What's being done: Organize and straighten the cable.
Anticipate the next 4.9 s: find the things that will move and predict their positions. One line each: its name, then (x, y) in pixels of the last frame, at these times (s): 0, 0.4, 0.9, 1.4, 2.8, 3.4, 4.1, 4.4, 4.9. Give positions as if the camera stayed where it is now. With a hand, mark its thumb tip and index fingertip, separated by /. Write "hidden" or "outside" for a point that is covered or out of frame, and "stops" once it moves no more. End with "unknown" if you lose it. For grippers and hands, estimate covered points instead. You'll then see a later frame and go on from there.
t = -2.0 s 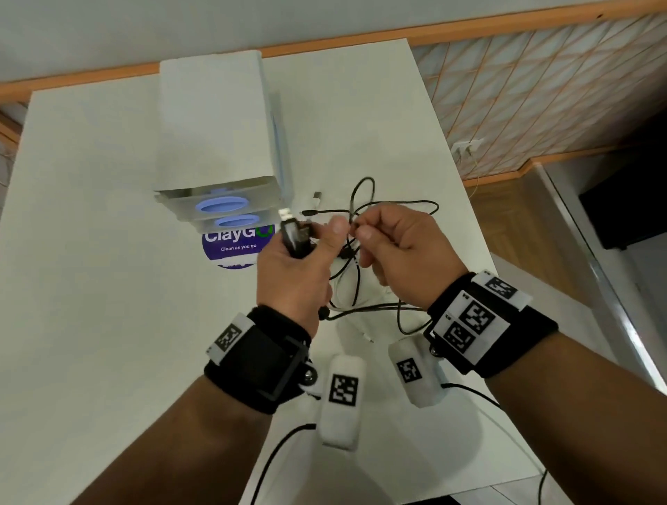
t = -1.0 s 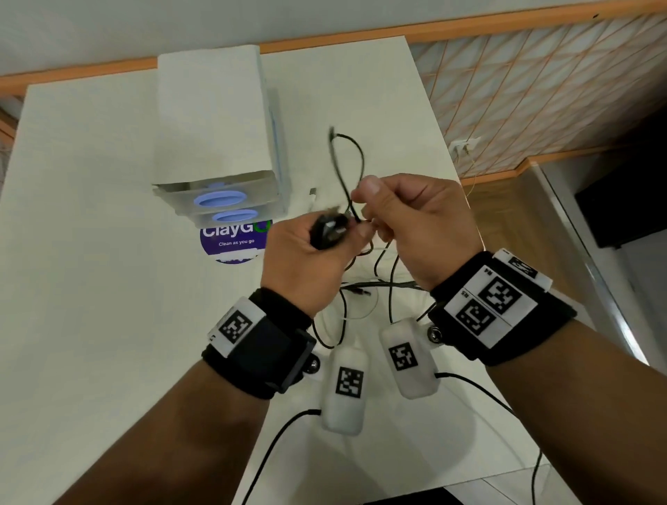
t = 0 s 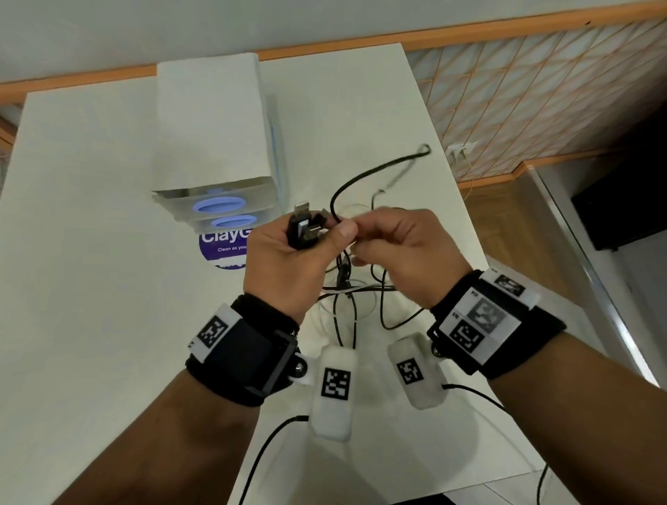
bundle of black USB cables: (339, 255) (333, 249) (343, 251) (330, 250) (350, 245) (338, 258) (325, 246) (316, 255) (306, 258)
left hand: (347, 225)/(341, 230) (314, 236)/(312, 227) (353, 224)/(341, 240) (344, 251)/(317, 238) (316, 172)/(306, 165) (300, 204)/(288, 222) (289, 249)/(268, 271) (253, 203)/(249, 218) (213, 188)/(226, 208)
right hand: (354, 243)/(343, 233) (390, 167)/(376, 168) (366, 169)/(351, 168) (390, 139)/(371, 149) (468, 204)/(468, 226) (427, 213)/(444, 190) (429, 85)/(393, 107) (443, 212)/(423, 222) (408, 227)/(403, 233)

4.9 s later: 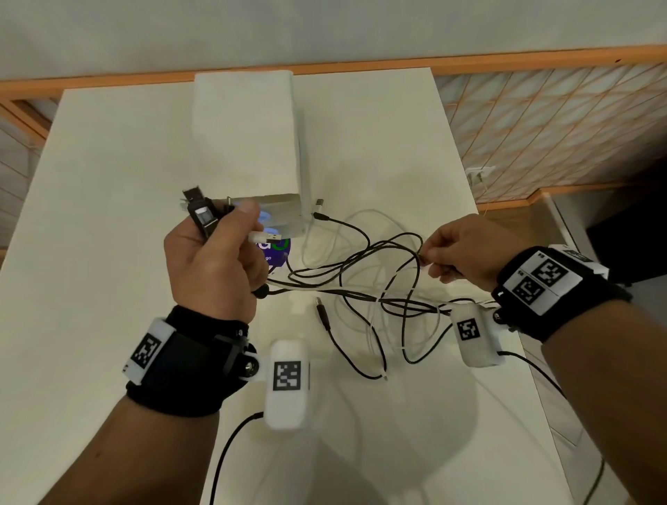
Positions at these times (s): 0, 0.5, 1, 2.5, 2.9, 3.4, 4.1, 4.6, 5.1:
bundle of black USB cables: (328, 279) (332, 278) (332, 281) (336, 276) (307, 283) (304, 296) (307, 300) (303, 299) (299, 289)
left hand: (248, 208)/(259, 229) (287, 225)/(280, 243) (285, 226)/(276, 243) (257, 182)/(240, 221) (312, 192)/(278, 219) (280, 203)/(286, 226) (271, 205)/(257, 242) (268, 213)/(274, 239) (294, 209)/(282, 236)
right hand: (429, 254)/(425, 259) (415, 210)/(413, 217) (415, 237)/(397, 238) (450, 269)/(471, 293) (313, 315)/(313, 280) (304, 308)/(316, 310) (345, 268)/(348, 266) (347, 251)/(339, 239) (338, 238)/(332, 240)

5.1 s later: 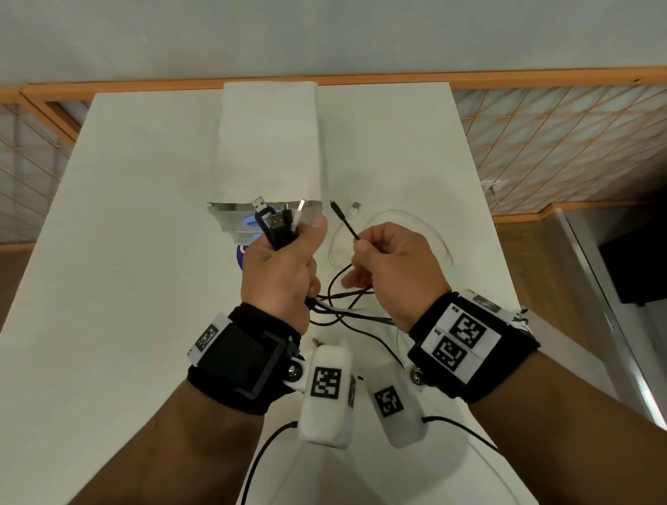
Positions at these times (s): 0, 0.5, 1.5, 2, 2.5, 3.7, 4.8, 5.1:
bundle of black USB cables: (321, 294) (315, 284) (334, 282) (312, 290) (348, 286) (352, 273) (360, 286) (351, 292)
left hand: (320, 216)/(308, 241) (267, 193)/(291, 236) (358, 224)/(341, 232) (270, 196)/(281, 213) (353, 232)/(355, 247) (364, 220)/(362, 237) (362, 265)/(356, 271) (344, 268)/(335, 278)
right hand: (359, 246)/(354, 247) (330, 271)/(329, 269) (360, 223)/(356, 236) (366, 276)/(364, 292) (377, 245)/(371, 255) (360, 276)/(351, 268) (405, 241)/(402, 248) (370, 307)/(392, 305)

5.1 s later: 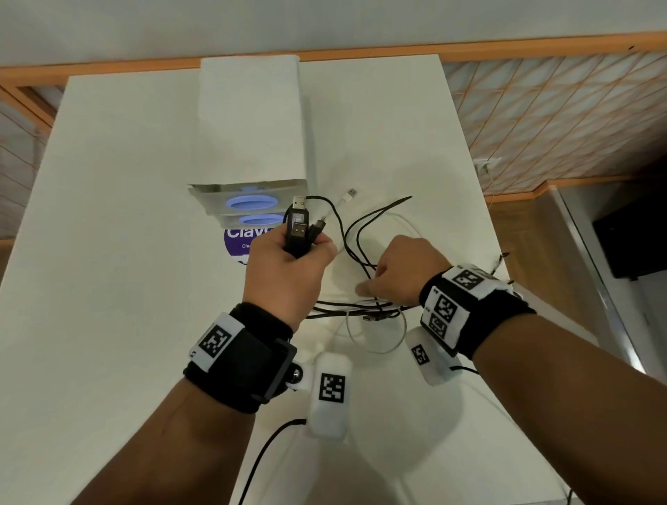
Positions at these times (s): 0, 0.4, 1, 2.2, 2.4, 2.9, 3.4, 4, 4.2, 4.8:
bundle of black USB cables: (339, 271) (345, 274) (353, 261) (339, 255) (337, 257) (330, 267) (338, 265) (341, 259) (357, 274) (358, 270)
left hand: (330, 246)/(321, 257) (350, 271)/(340, 280) (375, 259)/(358, 264) (341, 235)/(322, 233) (328, 191)/(323, 208) (314, 197)/(317, 230) (346, 228)/(347, 238) (342, 231)/(326, 256) (378, 319)/(350, 304) (376, 287)/(355, 291)
right hand: (360, 286)/(382, 284) (373, 259)/(379, 267) (364, 237)/(372, 241) (374, 211)/(380, 215) (381, 214)/(380, 213) (357, 258)/(377, 249) (377, 200)/(375, 220) (451, 142)/(441, 157) (466, 135)/(450, 145) (431, 129)/(418, 134)

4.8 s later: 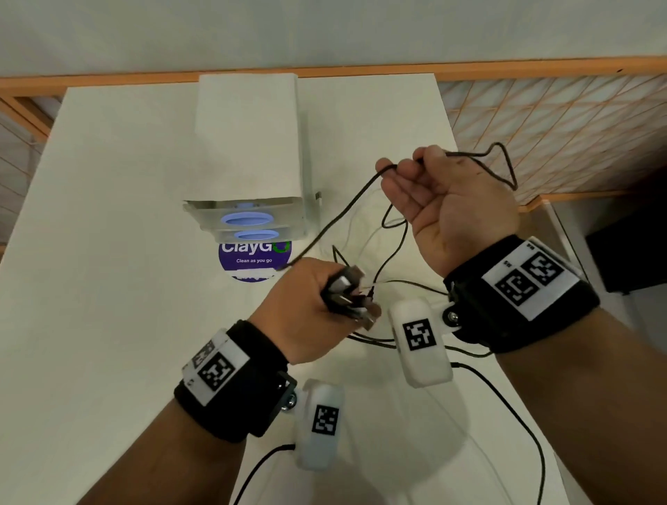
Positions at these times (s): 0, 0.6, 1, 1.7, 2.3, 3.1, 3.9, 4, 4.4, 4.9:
bundle of black USB cables: (352, 292) (313, 268) (316, 273) (319, 282) (331, 301) (334, 291) (342, 292) (341, 289) (336, 287) (323, 286)
thin white cable: (360, 245) (360, 245) (360, 245) (360, 245) (360, 245) (360, 245) (360, 245) (360, 245) (360, 245) (411, 245)
left hand: (370, 308)/(349, 314) (304, 219)/(305, 238) (288, 231)/(294, 243) (322, 247)/(319, 260) (328, 280)/(327, 301) (302, 232)/(316, 253) (313, 229)/(323, 252) (317, 226)/(327, 250) (331, 228)/(336, 245) (284, 222)/(278, 227)
right hand: (426, 152)/(413, 157) (384, 202)/(377, 211) (475, 209)/(468, 204) (349, 261)/(383, 279) (433, 156)/(424, 137) (587, 237)/(591, 222) (472, 256)/(470, 267) (492, 257)/(488, 263) (394, 277)/(394, 260) (466, 242)/(447, 244)

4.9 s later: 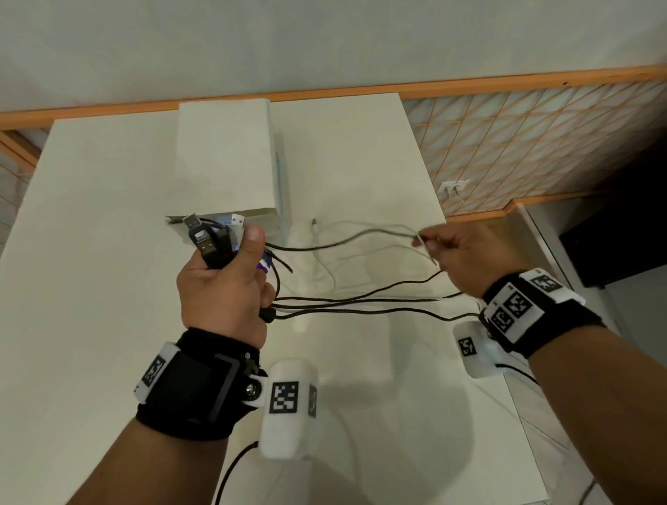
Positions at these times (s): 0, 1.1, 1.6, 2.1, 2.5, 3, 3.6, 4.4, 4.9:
bundle of black USB cables: (297, 286) (297, 301) (310, 299) (275, 293) (277, 290) (266, 295) (307, 292) (297, 288) (314, 282)
thin white cable: (365, 239) (343, 246) (392, 138) (342, 128) (283, 224) (286, 248) (288, 189) (314, 155) (327, 164)
left hand: (255, 227)/(252, 234) (292, 260)/(284, 266) (306, 275)/(304, 281) (275, 233)/(248, 227) (283, 231)/(284, 255) (247, 240)/(241, 263) (333, 262)/(326, 273) (318, 249)/(309, 250) (348, 263)/(336, 264)
right hand: (427, 240)/(411, 242) (389, 236)/(384, 245) (463, 27)/(445, 42) (391, 132)/(385, 148) (314, 251)/(300, 249) (334, 253)/(339, 270) (315, 195)/(320, 236) (339, 227)/(338, 243) (343, 194)/(329, 205)

